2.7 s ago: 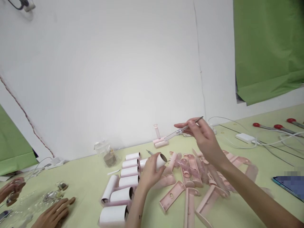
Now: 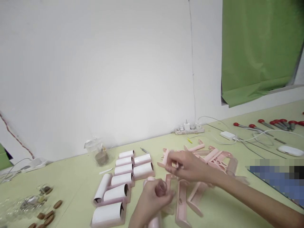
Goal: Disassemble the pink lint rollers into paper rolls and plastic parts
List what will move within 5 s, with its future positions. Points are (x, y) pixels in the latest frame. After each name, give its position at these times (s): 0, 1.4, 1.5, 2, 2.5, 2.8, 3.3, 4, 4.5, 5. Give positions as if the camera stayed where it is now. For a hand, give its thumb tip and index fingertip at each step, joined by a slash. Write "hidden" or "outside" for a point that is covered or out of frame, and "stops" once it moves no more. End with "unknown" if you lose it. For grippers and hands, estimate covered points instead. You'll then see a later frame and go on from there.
thin metal prying tool: hidden hidden hidden hidden hidden hidden (170, 174) (184, 163) (193, 157) hidden
white paper roll: (154, 220) (153, 165) (156, 172) (166, 194) (153, 188) (152, 182) (160, 184) (178, 170) (170, 159) (146, 173)
pink roller housing: hidden (159, 159) (164, 169) (176, 194) (161, 183) (160, 184) (166, 179) (185, 170) (189, 176) hidden
translucent pink roller handle: (161, 188) (173, 146) (175, 154) (199, 187) hidden hidden hidden hidden hidden hidden
translucent pink roller cover: (153, 222) (156, 181) (151, 180) stops
left hand: (170, 191)/(163, 197) (152, 177)/(139, 166) (137, 170)/(152, 170) (179, 203)/(175, 189) (157, 176)/(155, 175) (160, 178)/(153, 171) (166, 185)/(162, 175) (185, 173)/(181, 161) (177, 158)/(171, 156) (152, 172)/(144, 166)
right hand: (170, 168)/(173, 171) (176, 140)/(174, 137) (178, 151)/(175, 145) (179, 171)/(187, 178) (187, 155)/(192, 149) (175, 163)/(171, 165) (175, 177)/(172, 181) unknown

